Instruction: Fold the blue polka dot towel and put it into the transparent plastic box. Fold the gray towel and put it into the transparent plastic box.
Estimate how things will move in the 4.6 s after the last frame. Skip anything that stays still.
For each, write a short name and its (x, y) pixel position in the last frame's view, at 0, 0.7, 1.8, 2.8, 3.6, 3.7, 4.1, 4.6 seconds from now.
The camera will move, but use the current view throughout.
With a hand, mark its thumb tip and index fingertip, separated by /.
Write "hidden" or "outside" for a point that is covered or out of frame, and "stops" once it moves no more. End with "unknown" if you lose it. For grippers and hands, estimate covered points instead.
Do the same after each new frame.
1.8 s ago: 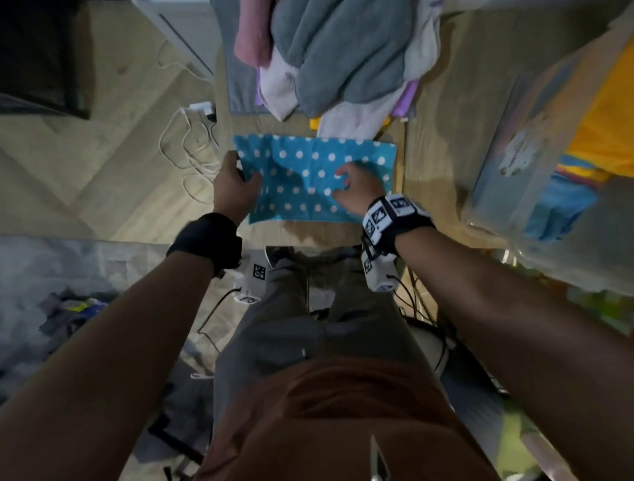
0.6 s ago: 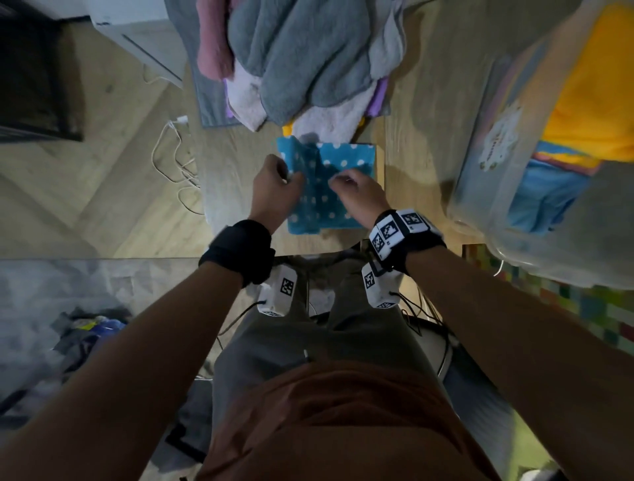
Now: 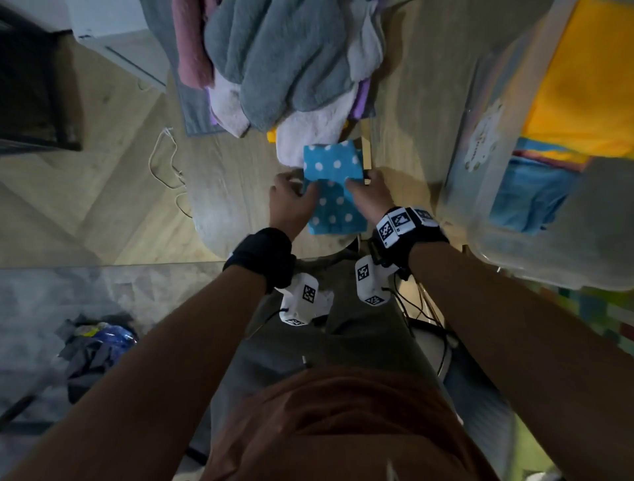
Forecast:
blue polka dot towel: (334, 188) (324, 196) (585, 199) (517, 192) (537, 202) stops
gray towel: (279, 58) (279, 58) (279, 58) (279, 58) (279, 58) (279, 58) (279, 58) (283, 18)
left hand: (320, 182)/(297, 182) (328, 190)/(321, 159) (575, 168)/(587, 132) (491, 193)/(485, 182) (555, 189)/(533, 200) (562, 179)/(543, 191) (378, 116)/(376, 119) (265, 72)/(239, 39)
right hand: (349, 182)/(356, 177) (330, 191)/(355, 144) outside (558, 202)/(548, 180) (557, 196)/(553, 187) (565, 193)/(560, 191) (503, 134)/(492, 140) (317, 106)/(322, 78)

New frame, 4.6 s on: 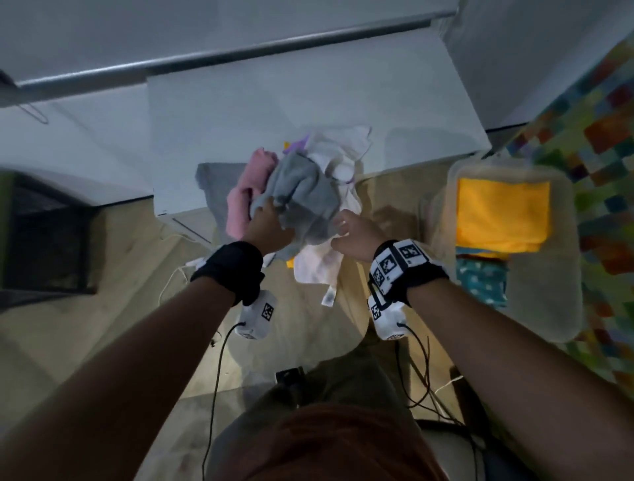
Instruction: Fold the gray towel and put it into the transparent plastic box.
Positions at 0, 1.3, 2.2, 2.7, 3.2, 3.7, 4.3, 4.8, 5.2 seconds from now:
gray towel: (300, 196) (260, 298) (253, 285) (255, 275) (204, 257) (276, 322) (283, 326) stops
left hand: (298, 227)/(277, 210) (242, 284)/(238, 300) (253, 265)/(251, 251) (212, 300)/(205, 292) (162, 269)/(163, 252) (281, 388)/(283, 372) (268, 355)/(268, 348) (285, 356)/(254, 375) (274, 351)/(246, 360)
right hand: (333, 242)/(332, 226) (260, 261)/(261, 276) (259, 288)/(246, 263) (268, 265)/(258, 253) (229, 238)/(226, 214) (328, 346)/(324, 342) (318, 324)/(311, 318) (321, 339)/(334, 318) (320, 334)/(331, 328)

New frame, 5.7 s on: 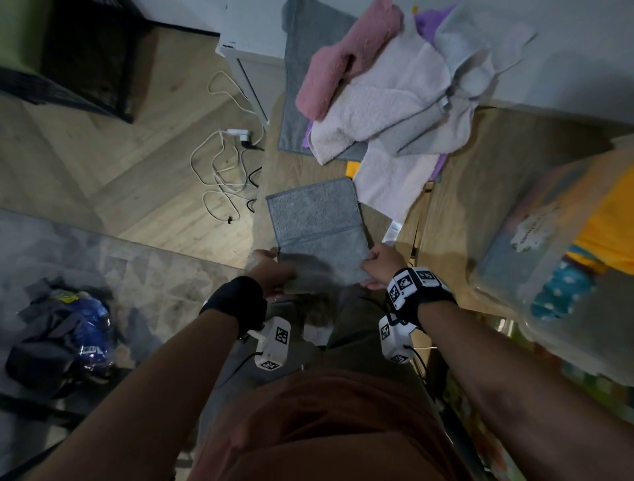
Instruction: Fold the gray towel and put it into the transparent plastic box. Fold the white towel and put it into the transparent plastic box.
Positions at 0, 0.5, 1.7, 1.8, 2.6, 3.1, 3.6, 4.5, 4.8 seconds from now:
gray towel: (319, 234) (319, 232) (315, 214) (316, 210) (584, 225) (537, 278) (510, 277) (541, 285) (552, 287)
left hand: (294, 274)/(274, 256) (294, 281)/(297, 271) (295, 205)/(281, 207) (298, 200)/(281, 197) outside/(630, 198) (571, 292)/(583, 258) (555, 269)/(546, 254) (479, 172)/(473, 171) (386, 139)/(381, 122)
right hand: (363, 264)/(366, 259) (359, 284)/(355, 263) (338, 197)/(349, 200) (347, 192)/(352, 193) outside outside (588, 298)/(577, 296) (561, 220)/(551, 232) (448, 164)/(446, 170)

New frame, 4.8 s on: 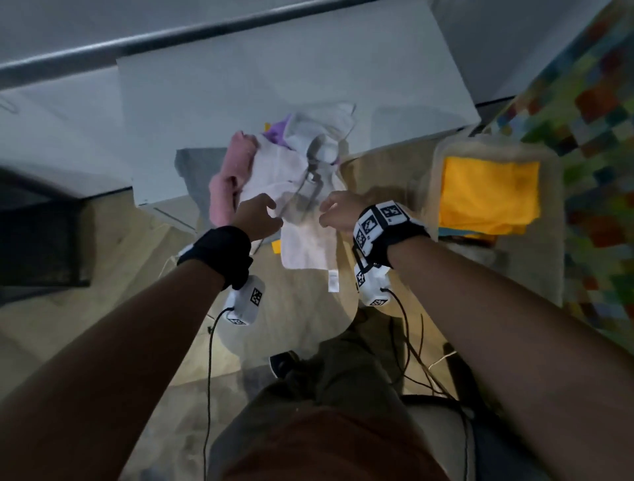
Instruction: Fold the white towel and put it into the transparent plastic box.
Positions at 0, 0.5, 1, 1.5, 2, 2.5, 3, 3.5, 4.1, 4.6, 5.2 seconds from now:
small white towel: (309, 193) (314, 198) (306, 225) (285, 270) (281, 308) (280, 279) (249, 279) (267, 304) (270, 301) (268, 306) (290, 302)
left hand: (280, 220)/(272, 210) (305, 198)/(302, 211) (296, 231)/(294, 244) (255, 255)/(259, 261) (270, 288)/(275, 278) (265, 296)/(253, 302) (191, 301)/(187, 303) (217, 292)/(217, 296) (216, 314)/(225, 305) (236, 311)/(211, 305) (270, 290)/(255, 292)
right hand: (326, 221)/(330, 223) (306, 198)/(321, 166) (309, 212)/(303, 213) (285, 269)/(290, 271) (288, 315)/(275, 270) (293, 242)/(299, 242) (289, 241)/(289, 239) (313, 268)/(307, 269) (318, 287)/(313, 285) (308, 302)/(300, 293) (310, 284)/(307, 286)

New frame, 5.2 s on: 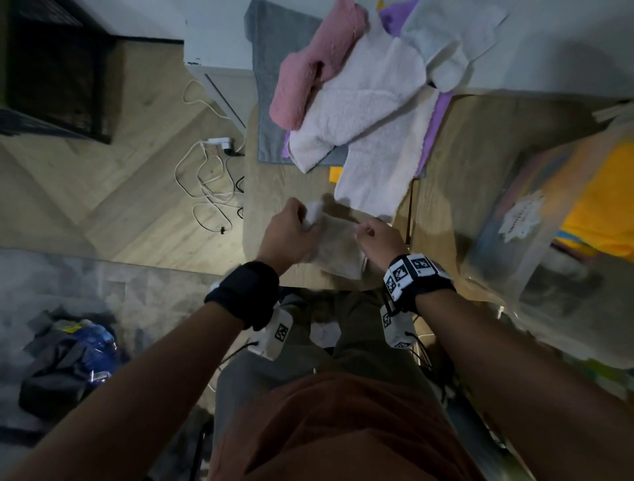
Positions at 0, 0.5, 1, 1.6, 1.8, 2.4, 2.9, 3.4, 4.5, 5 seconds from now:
small white towel: (335, 243) (348, 246) (373, 221) (627, 253) outside (563, 291) (573, 286) stops
pinkish white towel: (359, 94) (359, 94) (359, 94) (359, 94) (359, 94) (359, 94) (359, 94) (371, 85) (370, 150) (318, 189)
left hand: (319, 223)/(302, 220) (332, 240)/(314, 221) (366, 215)/(356, 205) outside/(631, 175) outside (568, 273)/(553, 272) (548, 208)/(548, 206) (348, 150)/(349, 119) (382, 136)/(366, 137) (335, 189)/(308, 182)
right hand: (362, 232)/(357, 231) (368, 239)/(378, 223) (369, 222)/(368, 213) (612, 244)/(590, 231) outside (561, 271)/(596, 252) (554, 258)/(581, 275) (394, 170)/(400, 155) (382, 141)/(402, 60) (338, 203)/(344, 195)

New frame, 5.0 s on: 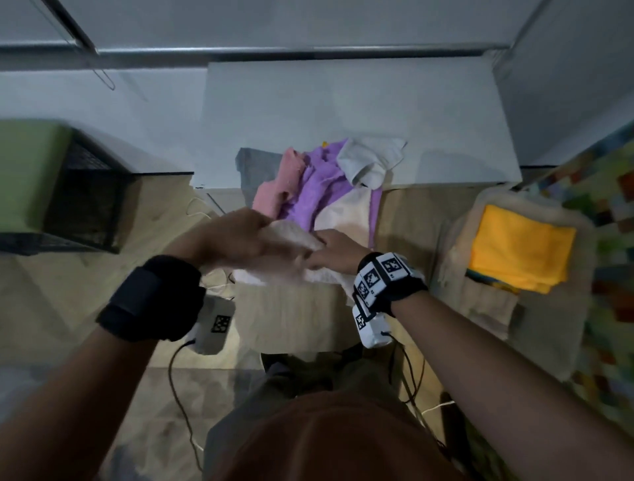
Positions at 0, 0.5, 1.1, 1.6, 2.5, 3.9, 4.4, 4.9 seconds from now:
pinkish white towel: (287, 256) (293, 313) (312, 283) (272, 271) (297, 300) stops
left hand: (293, 250)/(277, 249) (261, 289)/(253, 278) (277, 268)/(280, 266) (277, 238)/(277, 243) (253, 280)/(254, 284) (250, 263)/(254, 259) stops
right hand: (302, 264)/(305, 258) (334, 292)/(331, 282) (319, 281)/(321, 252) (293, 273)/(297, 269) (342, 278)/(334, 271) (337, 281)/(329, 276) (333, 285)/(326, 280) (331, 286)/(324, 280)

